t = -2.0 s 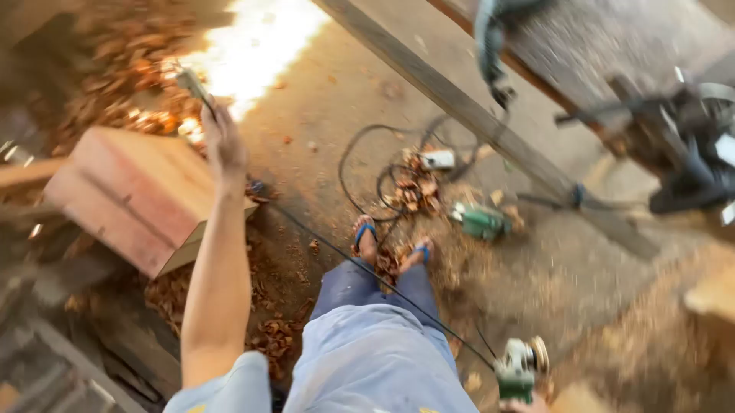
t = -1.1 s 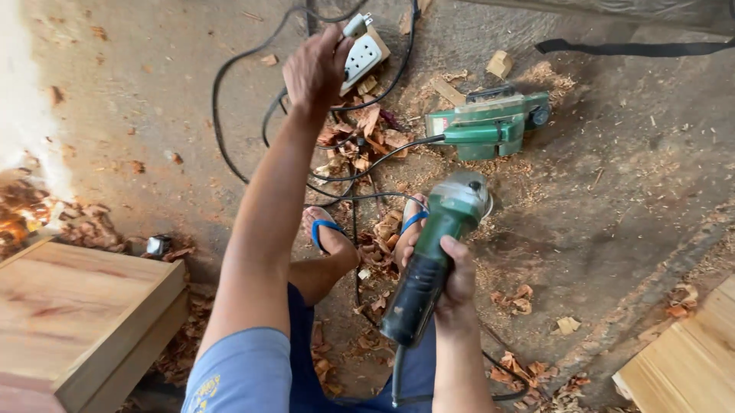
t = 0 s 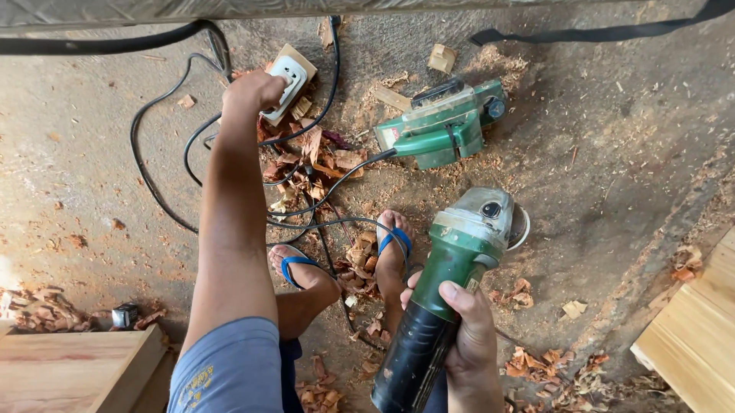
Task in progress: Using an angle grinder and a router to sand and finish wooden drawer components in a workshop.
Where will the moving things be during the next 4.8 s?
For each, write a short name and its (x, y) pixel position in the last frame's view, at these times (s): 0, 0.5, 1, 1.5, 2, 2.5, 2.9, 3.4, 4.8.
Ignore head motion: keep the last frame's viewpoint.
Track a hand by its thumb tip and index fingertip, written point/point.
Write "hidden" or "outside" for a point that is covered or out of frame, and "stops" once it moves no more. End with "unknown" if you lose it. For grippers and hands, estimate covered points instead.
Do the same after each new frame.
green angle grinder: (450, 287) (450, 289) (456, 300) (441, 330) (398, 398) outside (337, 385) (291, 355) (183, 355)
wooden drawer with reddish front: outside outside outside outside outside outside outside outside (116, 350)
left hand: (281, 82)/(273, 106) (275, 76)/(279, 93) (280, 92)/(266, 106) outside/(436, 368) outside outside outside outside (139, 407)/outside
right hand: (449, 287)/(428, 272) (446, 288)/(431, 265) (448, 291)/(436, 265) (433, 350)/(413, 288) (400, 383)/(396, 360) (374, 400)/(371, 382) (330, 398)/(330, 372) (291, 377)/(289, 344) (198, 392)/(178, 329)

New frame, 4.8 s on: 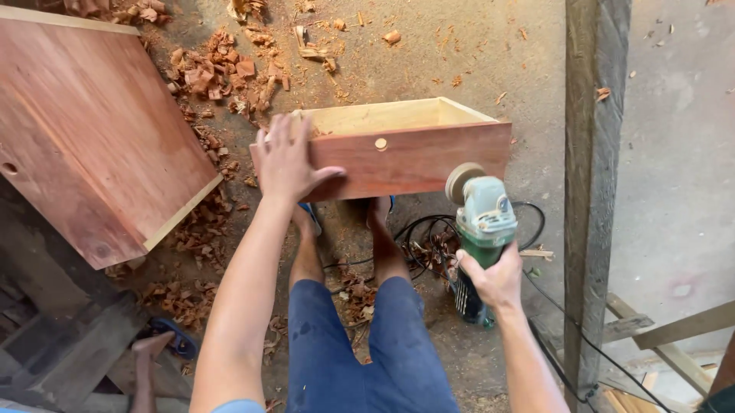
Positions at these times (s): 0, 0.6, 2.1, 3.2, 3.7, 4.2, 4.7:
green angle grinder: (482, 239) (474, 224) (434, 209) (387, 206) (387, 201) (353, 197) (388, 195)
wooden drawer with reddish front: (390, 149) (436, 147) (451, 151) (452, 145) stops
left hand: (347, 177)/(311, 119) (342, 198)/(310, 158) (352, 201)/(328, 152) (361, 201)/(334, 151) stops
right hand: (461, 255)/(490, 228) (450, 235)/(498, 197) (411, 220)/(462, 183) (369, 225)/(416, 180) (368, 221)/(414, 176) (342, 220)/(381, 168) (369, 215)/(414, 167)

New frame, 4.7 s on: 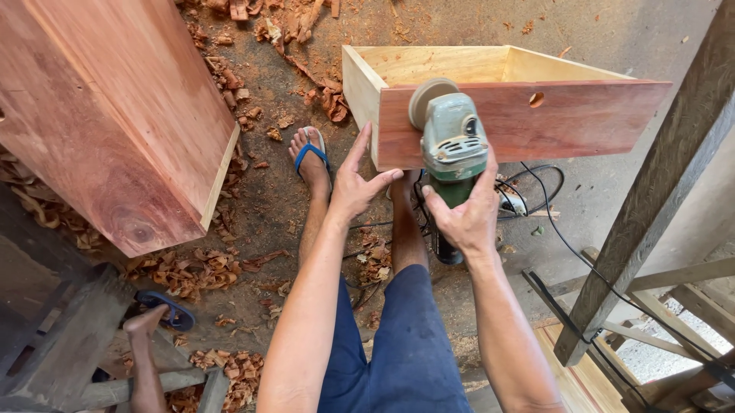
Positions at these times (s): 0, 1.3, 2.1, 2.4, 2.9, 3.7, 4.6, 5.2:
green angle grinder: (451, 166) (564, 138) (625, 124) (636, 128) (627, 148) (545, 159) (449, 165) (446, 172)
wooden drawer with reddish front: (500, 110) (506, 97) (459, 94) (453, 98) (454, 92) (532, 92) (527, 83) (525, 86)
left hand: (402, 177)/(368, 122) (402, 161)/(373, 117) (374, 154)/(352, 123) (367, 154)/(348, 126) (367, 152)/(344, 122) (404, 160)/(383, 99) (395, 156)/(392, 97) (388, 153)/(391, 95)
right hand: (426, 189)/(484, 135) (537, 160)/(604, 109) (596, 141)/(659, 103) (607, 141)/(665, 108) (600, 159)/(652, 130) (516, 175)/(578, 135) (427, 186)/(483, 132) (421, 192)/(477, 140)

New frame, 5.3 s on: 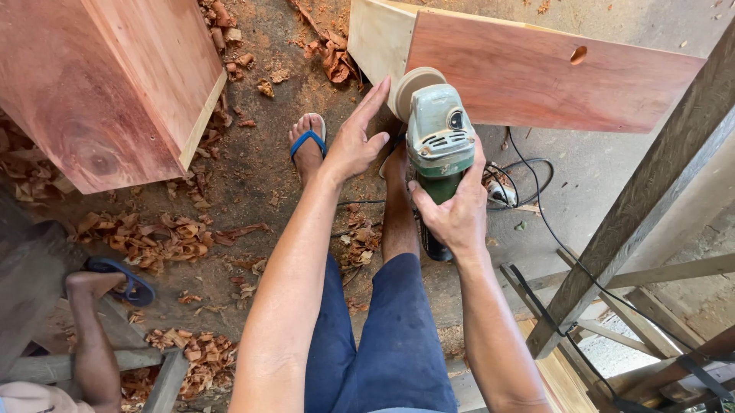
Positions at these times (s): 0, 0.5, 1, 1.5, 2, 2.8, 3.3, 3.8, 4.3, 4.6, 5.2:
green angle grinder: (439, 163) (442, 162) (465, 160) (501, 143) (525, 140) (488, 92) (514, 80) (510, 103) (447, 118) (485, 126) (571, 136)
wooden drawer with reddish front: (533, 71) (537, 64) (538, 65) (490, 51) (418, 57) (359, 37) (336, 34) (344, 44) (363, 51) (377, 64) (395, 67)
left hand: (383, 140)/(387, 76) (384, 136)/(388, 70) (370, 134)/(376, 70) (344, 99)/(324, 69) (281, 100)/(268, 79) (231, 94)/(223, 82) (211, 95)/(217, 91) (224, 102)/(224, 97) (237, 110)/(233, 101) (243, 109)/(238, 98) (254, 123)/(251, 108)
right hand: (414, 184)/(476, 128) (417, 186)/(478, 130) (436, 180)/(501, 129) (475, 166)/(542, 119) (498, 155)/(561, 118) (465, 121)/(534, 74) (488, 108)/(553, 80) (486, 126)/(549, 99) (432, 151)/(492, 96) (464, 159)/(525, 116) (541, 150)/(597, 125)

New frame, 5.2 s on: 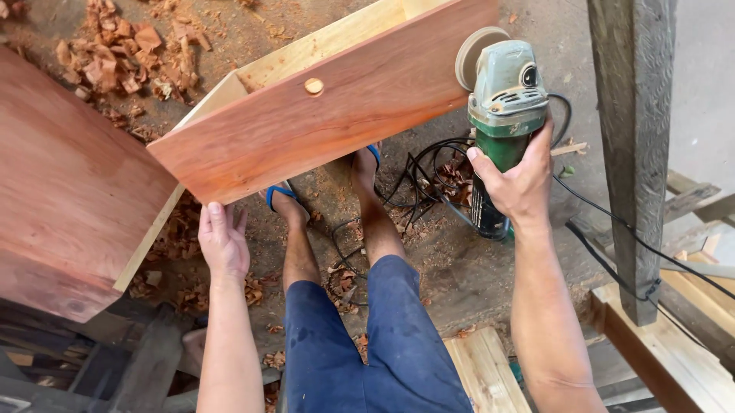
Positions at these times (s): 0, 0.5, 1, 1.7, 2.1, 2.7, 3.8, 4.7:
green angle grinder: (503, 126) (413, 149) (271, 195) (376, 178) (413, 166) (429, 173) (306, 213) (364, 181)
wooden drawer with reddish front: (327, 101) (354, 89) (359, 84) (357, 103) (347, 106) (386, 84) (367, 94) (411, 84)
left hand: (211, 206)/(212, 189) (230, 196)/(227, 174) (217, 199)/(231, 170) (224, 194)/(228, 169) (211, 199)/(221, 173) (196, 192)/(238, 152) (213, 168)/(271, 137) (253, 171)/(297, 142)
right hand: (473, 152)/(532, 103) (391, 181)/(443, 116) (278, 226)/(294, 156) (359, 208)/(402, 145) (390, 197)/(443, 139) (399, 200)/(453, 147) (300, 239)/(321, 179) (346, 208)/(387, 148)

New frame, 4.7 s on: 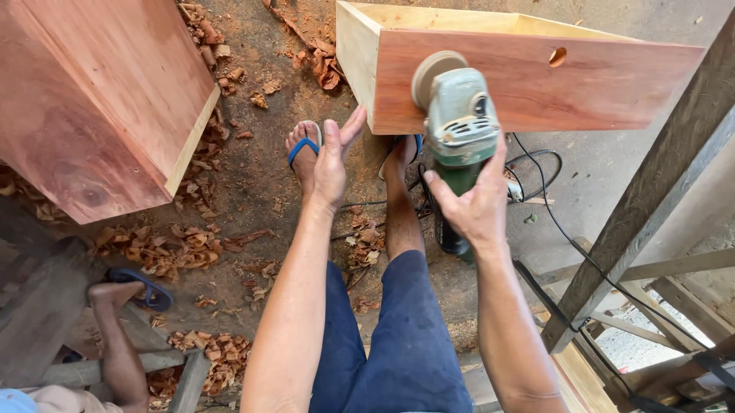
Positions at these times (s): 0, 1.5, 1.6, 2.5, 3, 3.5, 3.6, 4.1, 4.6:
green angle grinder: (459, 149) (528, 90) (540, 91) (555, 110) (475, 101) (367, 111) (359, 116) (425, 98) (485, 91)
wooden drawer with reddish front: (511, 71) (398, 72) (395, 74) (385, 75) (394, 56) (424, 42) (422, 41) (388, 60) (337, 71)
left hand: (325, 124)/(362, 109) (279, 139)/(282, 135) (275, 139)/(281, 136) (266, 145)/(272, 147) (246, 145)/(262, 126) (258, 131)/(287, 112) (267, 124)/(285, 107) (274, 127)/(264, 113) (227, 138)/(212, 127)
right hand: (430, 174)/(495, 119) (502, 115)/(562, 62) (513, 116)/(571, 67) (527, 127)/(578, 92) (451, 129)/(511, 70) (363, 147)/(409, 73) (356, 151)/(397, 76) (414, 133)/(464, 66) (466, 125)/(522, 74)

